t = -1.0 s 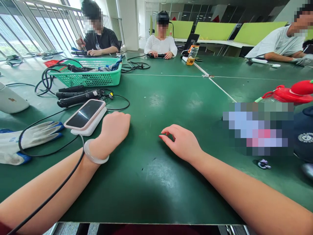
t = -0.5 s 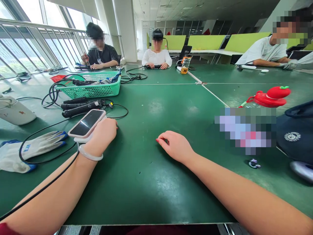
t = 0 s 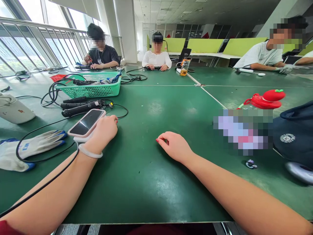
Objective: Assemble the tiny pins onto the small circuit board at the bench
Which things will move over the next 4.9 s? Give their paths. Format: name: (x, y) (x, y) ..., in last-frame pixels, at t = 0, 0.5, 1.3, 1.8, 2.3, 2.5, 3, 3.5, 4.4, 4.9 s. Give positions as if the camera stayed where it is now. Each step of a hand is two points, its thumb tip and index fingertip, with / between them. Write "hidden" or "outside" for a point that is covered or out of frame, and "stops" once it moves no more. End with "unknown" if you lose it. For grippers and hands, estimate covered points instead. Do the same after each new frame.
small blue-gray circuit board: hidden (141, 130) (147, 140) (151, 140) (151, 143) (151, 142) (152, 142) (151, 142) (147, 140) (148, 139)
tiny metallic pin piece: hidden (142, 140) (153, 146) stops
left hand: (116, 123)/(118, 122) (144, 128)/(145, 128) (148, 136)/(151, 138) (152, 144)/(154, 140) (153, 147)/(156, 141) (153, 147)/(156, 140) (153, 146)/(156, 141) (153, 147)/(153, 142) (150, 144)/(152, 142) (150, 142)/(152, 139)
right hand: (158, 139)/(159, 144) (155, 146)/(154, 145) (155, 143)/(155, 146) (154, 142)/(153, 145) (154, 143)/(155, 146) (154, 143)/(156, 146) (154, 142)/(156, 145) (153, 144)/(155, 146) (155, 147)/(155, 149) (156, 145)/(156, 147)

